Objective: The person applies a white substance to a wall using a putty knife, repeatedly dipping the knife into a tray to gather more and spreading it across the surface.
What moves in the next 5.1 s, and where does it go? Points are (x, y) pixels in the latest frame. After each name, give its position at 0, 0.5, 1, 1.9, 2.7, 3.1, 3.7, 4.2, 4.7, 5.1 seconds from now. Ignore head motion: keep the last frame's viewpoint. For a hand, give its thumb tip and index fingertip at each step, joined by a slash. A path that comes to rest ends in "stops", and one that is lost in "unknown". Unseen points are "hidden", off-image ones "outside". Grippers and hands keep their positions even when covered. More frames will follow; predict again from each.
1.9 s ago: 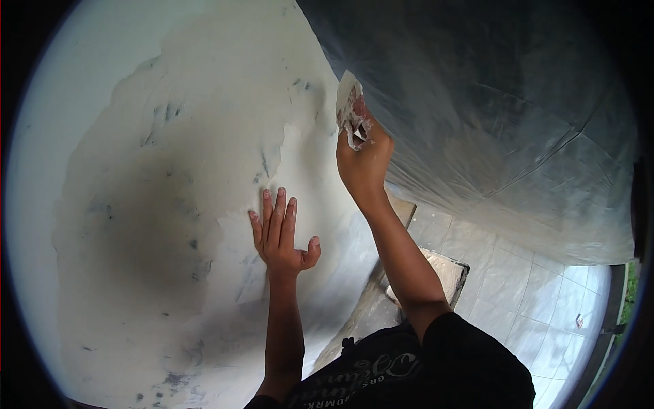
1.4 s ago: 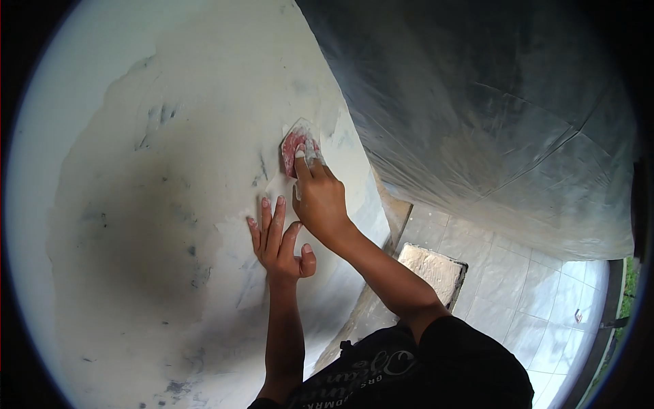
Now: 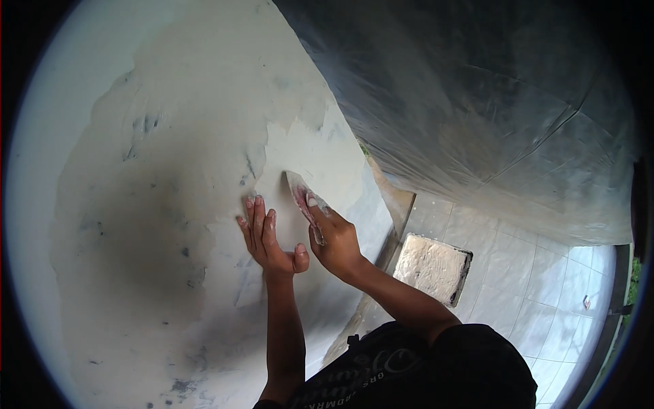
red putty knife: (304, 198) (301, 187) (302, 182) (333, 95) (315, 184) (321, 136) (327, 155) (325, 134) (322, 126) (342, 123)
right hand: (314, 218)/(311, 190) (309, 211)/(308, 180) (309, 211)/(306, 182) (329, 129)/(332, 106) (321, 203)/(320, 177) (321, 169)/(321, 145) (329, 181)/(330, 158) (324, 164)/(325, 140) (325, 157)/(326, 134) (340, 149)/(343, 124)

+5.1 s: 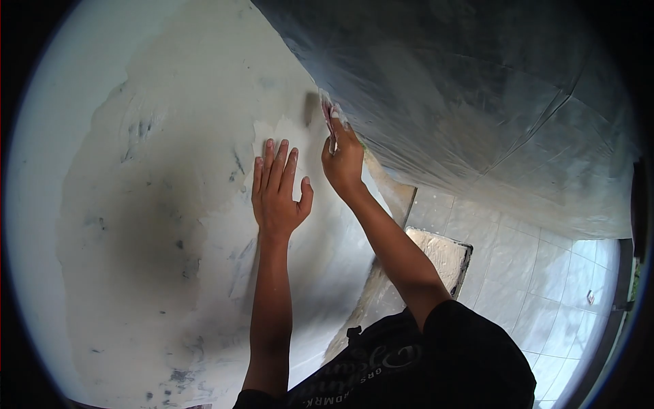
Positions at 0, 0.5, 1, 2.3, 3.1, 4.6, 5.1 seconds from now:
red putty knife: (329, 118) (324, 142) (313, 164) (327, 102) (312, 156) (341, 137) (318, 157)
right hand: (328, 143)/(330, 119) (328, 166)/(329, 139) (320, 183)/(317, 158) (325, 134)/(327, 106) (315, 181)/(312, 154) (334, 160)/(338, 138) (323, 181)/(321, 154)

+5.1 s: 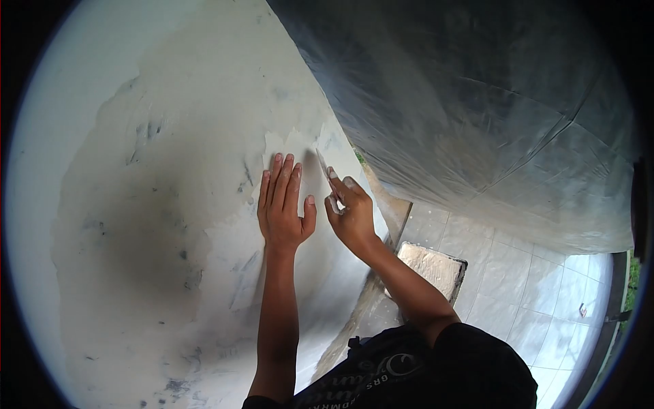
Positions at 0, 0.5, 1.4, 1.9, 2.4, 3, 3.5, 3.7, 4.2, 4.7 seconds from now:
red putty knife: (327, 172) (320, 178) (311, 146) (315, 121) (321, 105) (310, 120) (348, 86) (338, 91) (361, 100) (342, 95)
right hand: (330, 196)/(330, 169) (319, 199)/(318, 176) (310, 174)/(310, 153) (312, 144)/(316, 123) (317, 126)/(325, 106) (305, 148)/(311, 124) (352, 91)/(352, 84) (338, 87)/(338, 88) (368, 95)/(364, 90) (341, 86)/(344, 88)

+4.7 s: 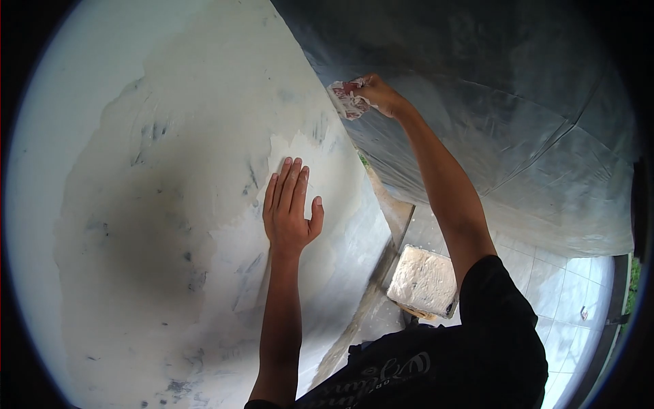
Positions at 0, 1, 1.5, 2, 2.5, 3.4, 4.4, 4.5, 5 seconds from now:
red putty knife: (348, 98) (311, 159) (342, 150) (339, 172) (333, 192) (317, 140) (330, 128) (318, 134) (323, 125)
left hand: (312, 197)/(306, 170) (303, 209)/(286, 173) (307, 208)/(290, 173) (308, 205)/(292, 172) (313, 205)/(296, 170) stops
right hand: (347, 89)/(350, 90) (309, 191)/(308, 164) (332, 174)/(338, 153) (332, 197)/(338, 178) (330, 210)/(332, 190) (313, 171)/(316, 148) (323, 154)/(327, 133) (315, 163)/(317, 141) (320, 152)/(324, 130)

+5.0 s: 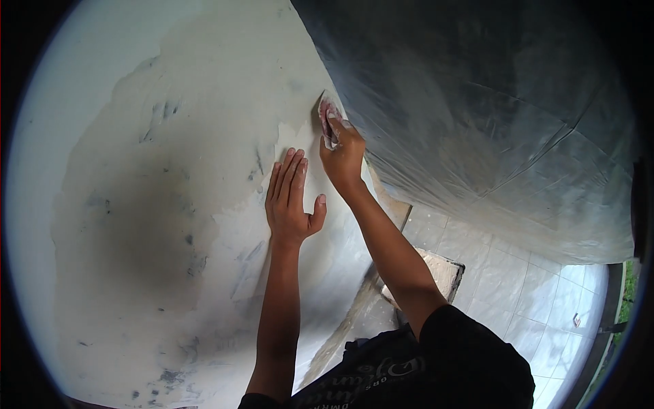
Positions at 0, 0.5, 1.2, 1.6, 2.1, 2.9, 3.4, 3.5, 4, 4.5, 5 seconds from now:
red putty knife: (329, 117) (337, 121) (321, 127) (334, 132) (334, 162) (317, 127) (314, 119) (310, 143) (324, 136) (386, 244) (387, 313)
right hand: (325, 143)/(330, 122) (328, 145)/(335, 124) (314, 155)/(319, 133) (325, 155)/(331, 137) (327, 186)/(332, 167) (311, 157)/(315, 135) (312, 154)/(316, 130) (306, 177)/(307, 153) (323, 159)/(325, 140) (398, 250)/(391, 239) (407, 315)/(396, 302)

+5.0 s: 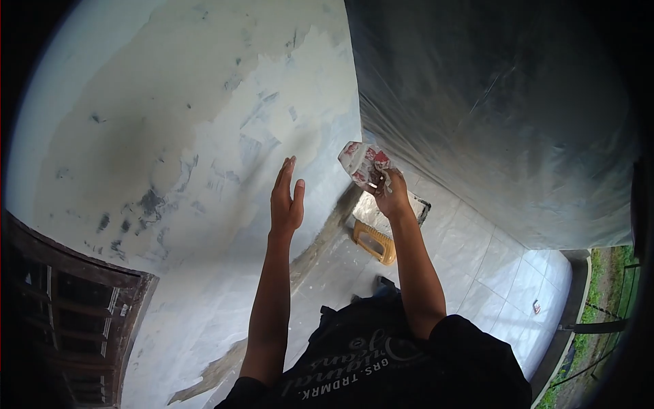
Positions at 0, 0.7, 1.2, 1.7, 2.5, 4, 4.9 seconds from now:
red putty knife: (366, 165) (394, 155) (397, 164) (385, 194) (371, 203) (387, 153) (373, 94)
left hand: (300, 179)/(293, 158) (352, 158)/(342, 145) (368, 165)/(359, 163) (360, 189)/(356, 189) (361, 190)/(358, 190) (357, 153)/(342, 142) (312, 125)/(301, 92)
right hand: (382, 165)/(373, 157) (405, 158)/(397, 152) (406, 164)/(401, 164) (388, 196)/(387, 194) (375, 206)/(376, 202) (398, 159)/(391, 148) (374, 109)/(375, 96)

